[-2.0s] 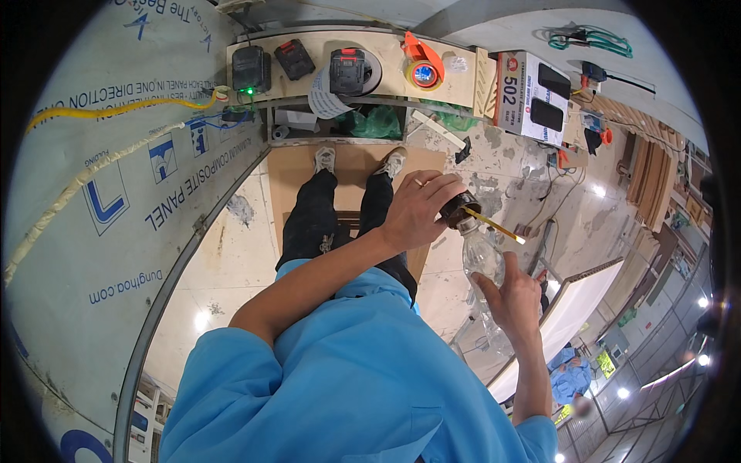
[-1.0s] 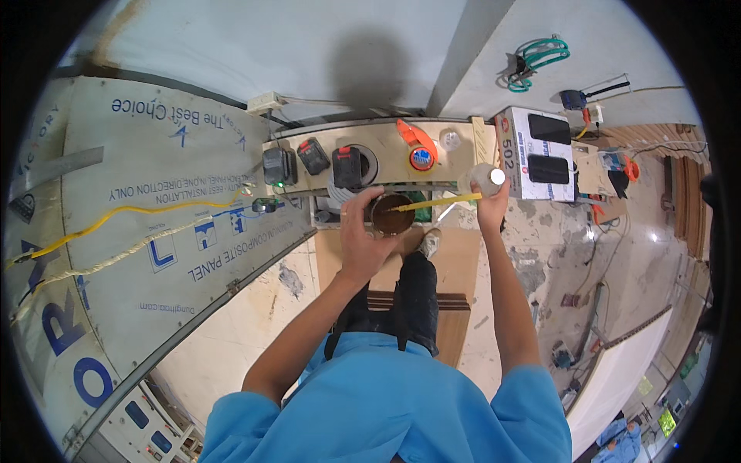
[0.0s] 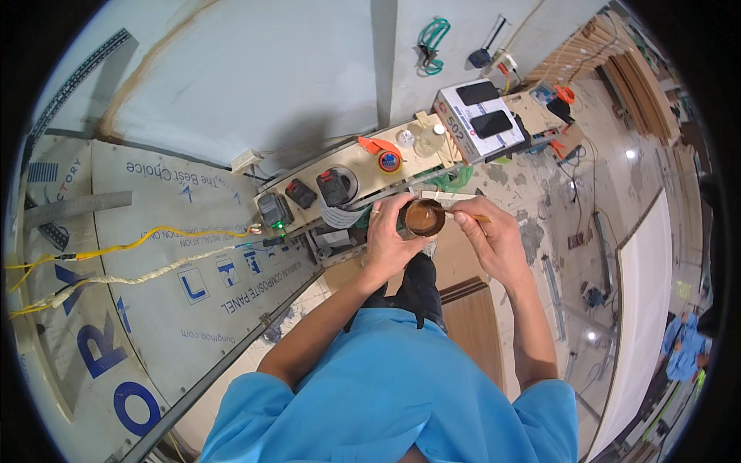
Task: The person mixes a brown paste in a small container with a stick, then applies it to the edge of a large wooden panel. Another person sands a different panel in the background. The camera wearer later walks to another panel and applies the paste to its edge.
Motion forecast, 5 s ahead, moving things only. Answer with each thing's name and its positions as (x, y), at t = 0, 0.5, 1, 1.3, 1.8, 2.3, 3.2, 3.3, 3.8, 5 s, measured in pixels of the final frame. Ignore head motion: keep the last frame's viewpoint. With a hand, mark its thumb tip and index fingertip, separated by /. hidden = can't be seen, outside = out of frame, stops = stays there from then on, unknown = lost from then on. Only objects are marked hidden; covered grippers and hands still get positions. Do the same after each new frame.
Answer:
small round container of brown paste: (424, 218) (427, 244) (430, 251) (430, 251) (429, 250) (431, 254) (441, 263) stops
yellow stirring stick: (460, 214) (462, 252) (469, 266) (475, 261) (468, 272) (473, 269) (481, 275) (478, 285) (485, 271) (481, 281)
left hand: (430, 236)/(413, 197) (430, 263)/(420, 223) (431, 269)/(424, 229) (430, 269)/(425, 228) (429, 269)/(425, 228) (432, 272)/(429, 232) (438, 280)/(439, 241) (439, 282)/(441, 243) stops
right hand: (459, 218)/(454, 213) (461, 256)/(456, 253) (470, 262)/(460, 262) (475, 264)/(465, 261) (474, 268)/(464, 265) (475, 273)/(468, 269) (484, 279)/(475, 278) (483, 279)/(473, 279) (482, 275)/(479, 271) (483, 284)/(473, 283)

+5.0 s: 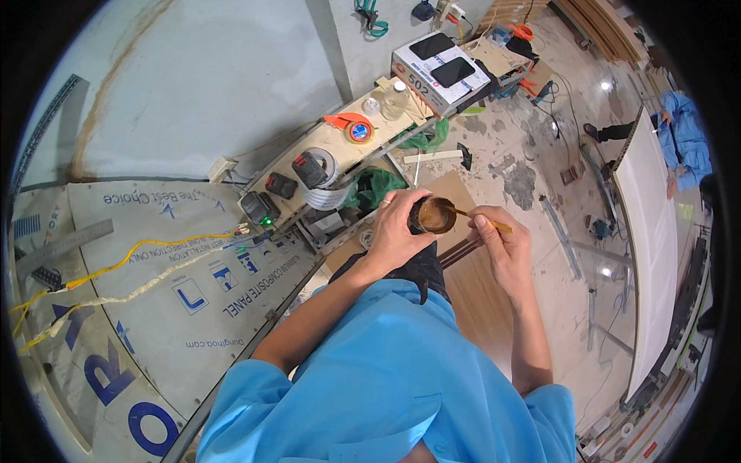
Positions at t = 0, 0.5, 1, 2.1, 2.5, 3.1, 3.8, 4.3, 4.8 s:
small round container of brown paste: (434, 215) (433, 216) (435, 218) (434, 218) (421, 211) (433, 206) (522, 195) (565, 187) (572, 153)
yellow stirring stick: (475, 218) (475, 230) (481, 225) (479, 223) (475, 215) (479, 227) (578, 212) (597, 205) (589, 171)
left hand: (435, 236)/(429, 194) (434, 236)/(426, 194) (435, 235)/(429, 195) (435, 237)/(429, 195) (425, 232)/(417, 193) (435, 231)/(435, 191) (523, 217)/(527, 183) (567, 209)/(567, 174) (572, 170)/(573, 141)
right hand: (478, 220)/(467, 223) (483, 222)/(471, 222) (483, 222)/(474, 222) (485, 222)/(472, 223) (474, 216)/(463, 214) (479, 227)/(470, 224) (584, 217)/(575, 210) (598, 223)/(595, 207) (585, 147)/(587, 139)

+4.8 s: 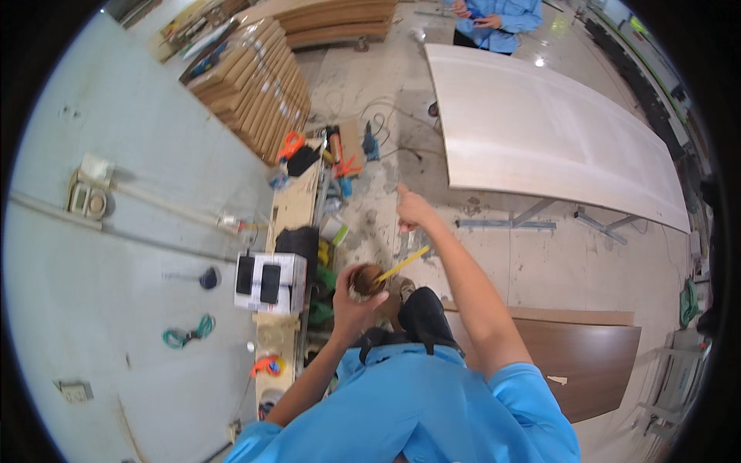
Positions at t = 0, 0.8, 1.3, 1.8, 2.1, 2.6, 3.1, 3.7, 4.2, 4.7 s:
small round container of brown paste: (367, 281) (398, 120) (424, 105) (423, 104) (421, 101) (419, 98) (427, 101) (405, 139) (333, 245) (323, 251)
yellow stirring stick: (401, 265) (407, 110) (436, 103) (437, 104) (434, 101) (433, 101) (444, 105) (430, 134) (362, 224) (349, 230)
left hand: (381, 295)/(359, 267) (419, 128)/(392, 114) (444, 116)/(417, 98) (443, 115)/(414, 97) (441, 111)/(414, 96) (440, 106)/(409, 93) (447, 111)/(417, 94) (427, 151)/(399, 127) (353, 257)/(325, 233) (343, 260)/(317, 233)
right hand: (399, 214)/(399, 192) (455, 116)/(471, 105) (497, 124)/(515, 119) (487, 94)/(502, 90) (454, 101)/(461, 89) (483, 82)/(500, 79) (503, 90)/(518, 89) (454, 146)/(463, 130) (445, 227)/(461, 213) (477, 168)/(501, 166)

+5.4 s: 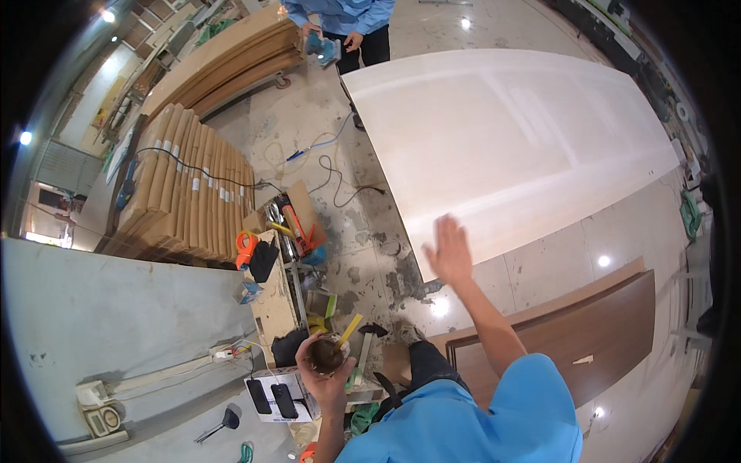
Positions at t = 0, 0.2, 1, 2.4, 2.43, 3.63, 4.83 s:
small round container of brown paste: (325, 355) (324, 357) (328, 418) (338, 437) (336, 435) (349, 279) (339, 430)
yellow stirring stick: (346, 333) (351, 333) (321, 435) (356, 420) (355, 416) (388, 267) outside
left hand: (356, 359)/(312, 337) (355, 363)/(313, 340) (349, 424)/(312, 412) (356, 444)/(325, 429) (355, 440)/(324, 425) (378, 291)/(337, 260) (356, 438)/(321, 423)
right hand: (431, 244)/(447, 218) (482, 217)/(504, 200) (319, 441)/(321, 433) (372, 408)/(365, 375) (385, 369)/(386, 334) (460, 152)/(478, 139) outside/(344, 458)

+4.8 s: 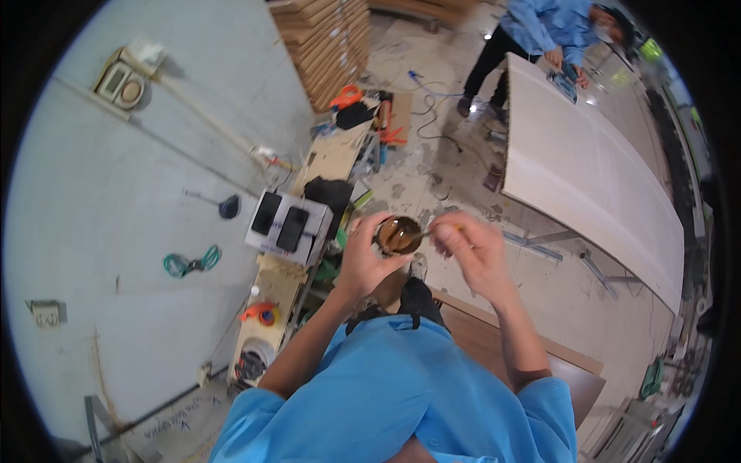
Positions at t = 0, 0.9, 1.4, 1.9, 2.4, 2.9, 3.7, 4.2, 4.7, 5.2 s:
small round container of brown paste: (399, 236) (408, 249) (407, 250) (417, 256) (420, 265) (418, 270) (416, 267) (415, 265) (403, 258) (403, 256)
yellow stirring stick: (433, 233) (443, 252) (460, 260) (472, 259) (474, 256) (455, 273) (473, 270) (477, 257) (451, 259) (461, 256)
left hand: (406, 258)/(390, 216) (417, 271)/(399, 230) (416, 272)/(398, 233) (426, 277)/(407, 238) (427, 282)/(409, 247) (425, 287)/(408, 251) (423, 284)/(405, 249) (421, 281)/(404, 246) (414, 278)/(391, 241) (412, 274)/(391, 238)
right hand: (443, 228)/(438, 231) (454, 242)/(451, 243) (493, 264)/(485, 261) (511, 251)/(502, 251) (509, 243)/(501, 247) (456, 271)/(458, 269) (469, 267)/(467, 271) (478, 245)/(474, 253) (452, 255)/(447, 257) (464, 251)/(460, 256)

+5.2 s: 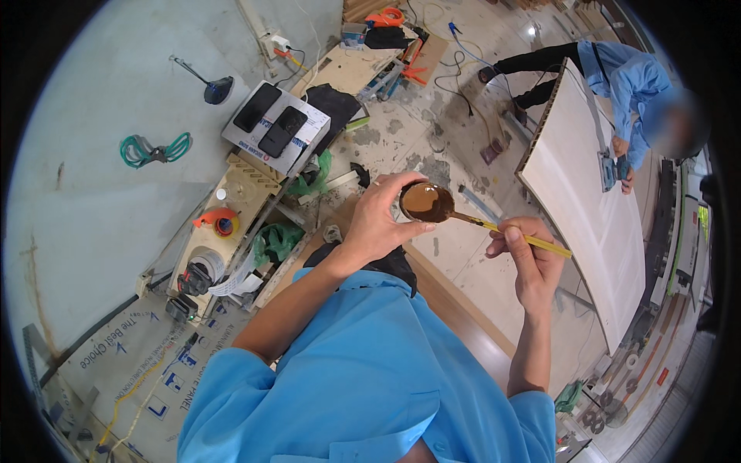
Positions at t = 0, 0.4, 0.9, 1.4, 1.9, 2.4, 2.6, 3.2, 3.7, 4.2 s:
small round container of brown paste: (426, 203) (427, 200) (433, 202) (433, 205) (427, 202) (476, 167) (499, 145) (533, 120) (545, 128) (527, 134)
yellow stirring stick: (505, 233) (497, 231) (500, 235) (511, 248) (504, 224) (545, 197) (567, 183) (588, 163) (578, 162) (569, 169)
left hand: (428, 226)/(420, 179) (429, 224)/(422, 175) (434, 227)/(429, 177) (435, 230)/(431, 181) (435, 225)/(432, 178) (475, 198)/(484, 153) (495, 173)/(503, 128) (526, 126)/(531, 111) (535, 125)/(548, 127) (519, 119)/(535, 126)
right hand: (513, 229)/(501, 231) (491, 231)/(481, 225) (500, 241)/(493, 233) (513, 255)/(507, 250) (499, 220)/(488, 217) (543, 194)/(532, 190) (564, 178)/(556, 174) (587, 156)/(584, 152) (578, 158)/(576, 156) (569, 165)/(567, 163)

